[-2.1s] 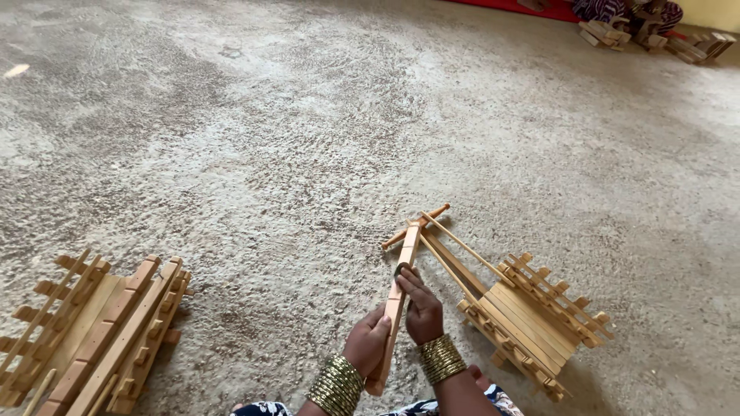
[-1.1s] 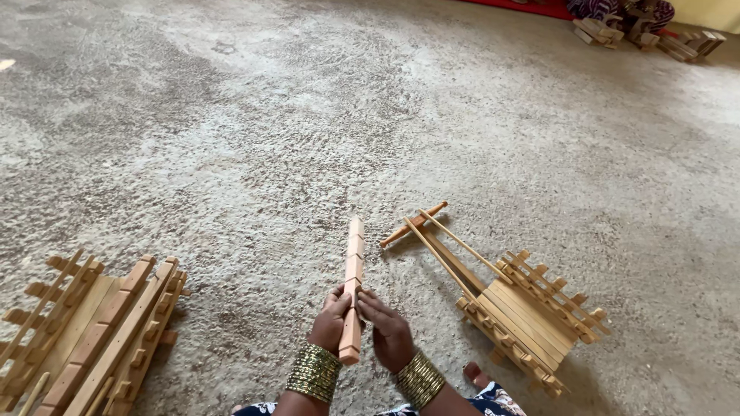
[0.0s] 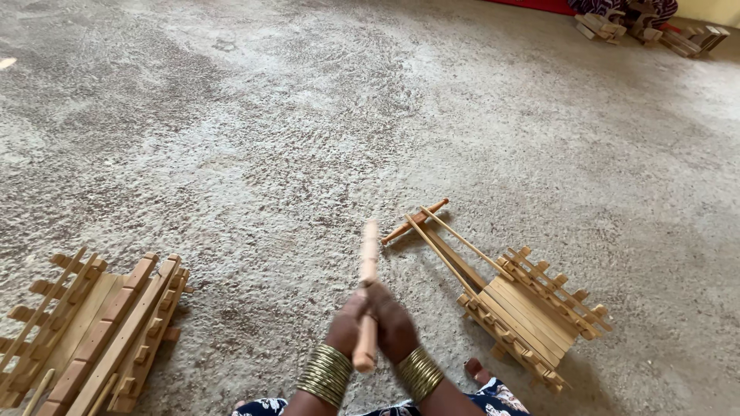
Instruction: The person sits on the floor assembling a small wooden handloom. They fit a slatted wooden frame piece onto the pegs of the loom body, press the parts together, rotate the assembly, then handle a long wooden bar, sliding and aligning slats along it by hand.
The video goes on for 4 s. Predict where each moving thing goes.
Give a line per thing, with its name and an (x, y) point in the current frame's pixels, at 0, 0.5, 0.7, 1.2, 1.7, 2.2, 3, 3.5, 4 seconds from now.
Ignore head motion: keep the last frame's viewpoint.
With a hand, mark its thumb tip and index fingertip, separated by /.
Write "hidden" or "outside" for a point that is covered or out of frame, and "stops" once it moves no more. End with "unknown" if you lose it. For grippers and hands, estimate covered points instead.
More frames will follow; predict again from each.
notched wooden bar: (368, 295) (348, 274) (361, 286) (351, 282) (381, 293) (382, 296) (370, 296) (358, 290) (345, 297)
small folded sandpaper piece: (368, 285) (345, 310) (365, 286) (344, 315) (392, 272) (390, 272) (374, 286) (355, 318) (332, 355)
left hand: (359, 301)/(370, 306) (339, 284)/(357, 285) (351, 296)/(365, 304) (341, 288)/(356, 295) (369, 303)/(376, 304) (372, 306)/(381, 313) (357, 300)/(370, 299) (350, 300)/(350, 287) (338, 297)/(350, 291)
right hand: (376, 302)/(369, 288) (356, 324)/(343, 313) (378, 294)/(359, 289) (360, 325)/(343, 309) (398, 290)/(386, 275) (391, 289)/(388, 268) (369, 307)/(365, 292) (360, 318)/(351, 309) (334, 357)/(330, 347)

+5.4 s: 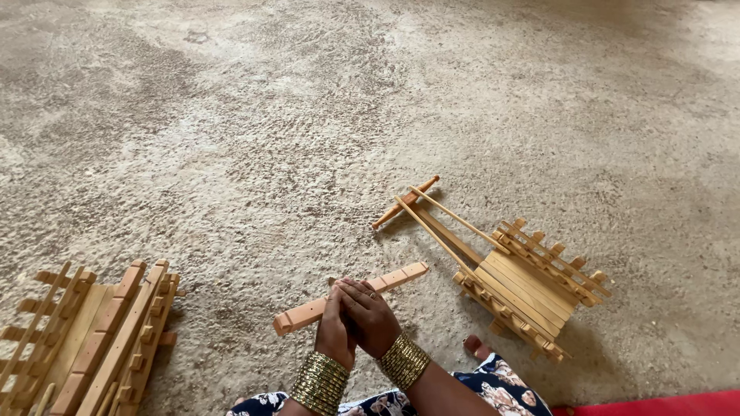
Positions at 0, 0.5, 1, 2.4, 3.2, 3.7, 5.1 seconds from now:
notched wooden bar: (353, 298) (336, 294) (345, 310) (337, 320) (336, 291) (332, 291) (318, 291)
small folded sandpaper piece: (336, 284) (362, 269) (394, 266) (370, 291) (324, 291) (325, 295) (345, 274)
left hand: (334, 288)/(353, 282) (318, 292)/(339, 294) (338, 312)/(345, 299) (313, 327)/(325, 314) (315, 293)/(328, 285) (315, 294)/(322, 283) (286, 294)/(290, 280)
right hand: (342, 302)/(341, 291) (372, 284)/(355, 281) (404, 284)/(386, 270) (376, 304)/(362, 299) (333, 311)/(325, 299) (338, 300)/(328, 290) (355, 281)/(342, 273)

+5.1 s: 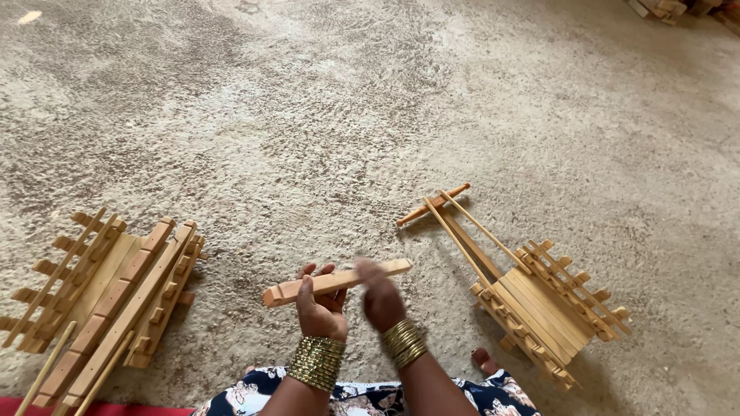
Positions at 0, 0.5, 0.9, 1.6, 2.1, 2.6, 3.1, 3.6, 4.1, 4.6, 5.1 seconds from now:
small folded sandpaper piece: (364, 268) (333, 268) (384, 271) (367, 274) (391, 283) (376, 280) (342, 266) (351, 265) (376, 285) (391, 299) (389, 301)
left hand: (306, 278)/(311, 265) (324, 283)/(313, 272) (328, 287)/(317, 272) (324, 277)/(322, 268) (326, 257)/(336, 266) (334, 266)/(332, 258) (331, 261)/(333, 260) (344, 263)/(344, 260) (338, 276)/(337, 256) (335, 269)/(336, 254) (333, 266)/(333, 258)
right hand: (373, 276)/(361, 267) (343, 289)/(338, 279) (389, 276)/(376, 266) (374, 286)/(361, 269) (393, 294)/(387, 277) (380, 288)/(372, 270) (361, 288)/(346, 269) (367, 283)/(356, 266) (378, 291)/(371, 274) (390, 310)/(386, 290) (388, 309)/(380, 289)

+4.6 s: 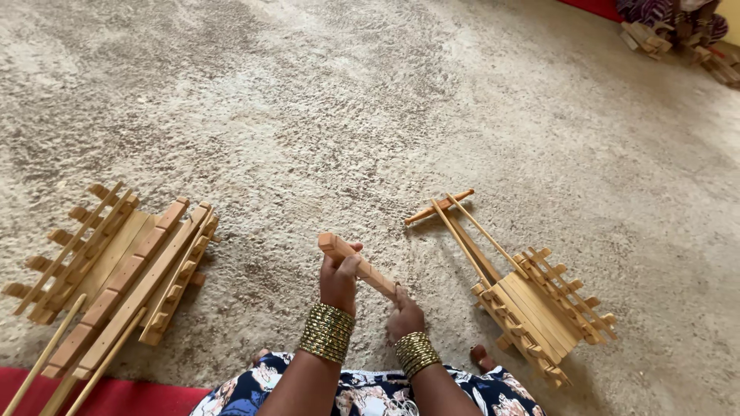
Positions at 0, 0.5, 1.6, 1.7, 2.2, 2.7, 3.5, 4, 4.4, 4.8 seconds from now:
notched wooden bar: (364, 270) (362, 271) (374, 276) (370, 274) (358, 273) (360, 266) (336, 260) (352, 259) (368, 272) (369, 279)
small folded sandpaper piece: (400, 294) (398, 295) (402, 281) (398, 280) (401, 281) (402, 266) (381, 279) (378, 288) (382, 290) (396, 279)
left hand: (357, 259)/(357, 246) (354, 257)/(352, 249) (367, 284)/(369, 260) (369, 279)/(367, 260) (358, 262)/(358, 264) (349, 260)/(348, 254) (313, 254)/(320, 245) (337, 255)/(358, 258) (349, 265)/(367, 271) (354, 264)/(370, 277)
right hand: (399, 304)/(395, 284) (398, 302)/(390, 283) (405, 292)/(397, 273) (402, 290)/(394, 275) (403, 290)/(394, 275) (405, 277)/(396, 263) (383, 284)/(386, 270) (370, 300)/(371, 278) (383, 286)/(381, 276) (395, 280)/(392, 271)

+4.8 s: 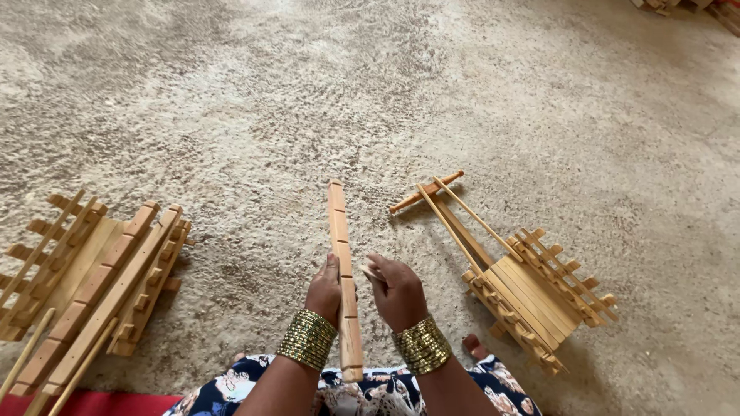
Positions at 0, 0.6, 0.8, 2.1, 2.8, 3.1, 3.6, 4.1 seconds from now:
notched wooden bar: (346, 274) (379, 308) (351, 286) (384, 314) (363, 294) (356, 288) (365, 291) (323, 268)
small folded sandpaper piece: (371, 273) (399, 243) (350, 264) (414, 239) (369, 249) (360, 254) (369, 249) (327, 307)
left hand: (328, 259)/(349, 271) (382, 284)/(387, 286) (339, 255)/(367, 273) (389, 289)/(393, 300) (360, 277)/(371, 284) (348, 265)/(363, 273) (357, 273)/(373, 276) (305, 254)/(328, 260)
right hand: (370, 274)/(366, 265) (398, 254)/(391, 243) (357, 278)/(353, 268) (409, 248)/(407, 235) (370, 259)/(360, 252) (369, 259)/(355, 256) (368, 261)/(358, 253) (340, 322)/(326, 310)

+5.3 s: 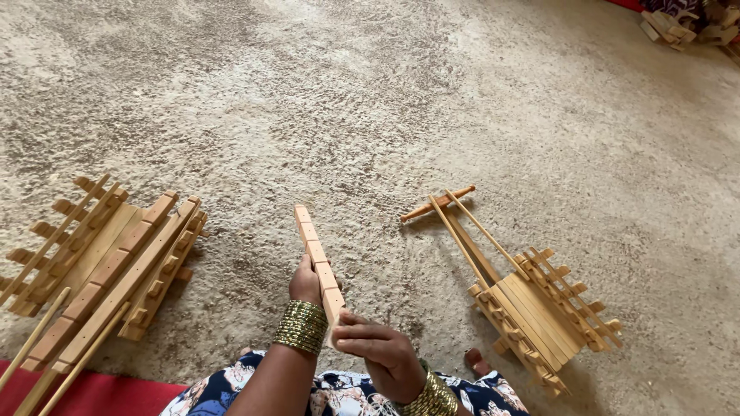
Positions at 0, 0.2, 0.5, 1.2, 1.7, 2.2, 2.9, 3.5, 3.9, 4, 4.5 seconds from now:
notched wooden bar: (324, 273) (325, 269) (362, 282) (367, 287) (333, 269) (356, 281) (368, 281) (342, 270) (346, 274) (328, 265) (351, 278)
small folded sandpaper piece: (339, 335) (363, 307) (359, 288) (367, 271) (351, 308) (358, 285) (364, 281) (343, 294) (346, 284) (330, 302) (351, 279)
left hand: (304, 254)/(327, 262) (306, 257)/(327, 266) (347, 263)/(366, 270) (370, 273)/(368, 268) (314, 252)/(334, 257) (347, 262)/(359, 269) (354, 265)/(371, 271) (326, 259)/(342, 262) (330, 261)/(346, 262) (314, 253)/(335, 259) (341, 257)/(358, 268)
right hand: (355, 345)/(340, 345) (376, 325)/(361, 322) (373, 304)/(360, 299) (380, 281)/(369, 276) (364, 320)/(352, 310) (367, 297)/(358, 286) (377, 293)/(365, 288) (358, 302)/(346, 298) (360, 296)/(347, 289) (348, 314)/(337, 309) (353, 304)/(351, 283)

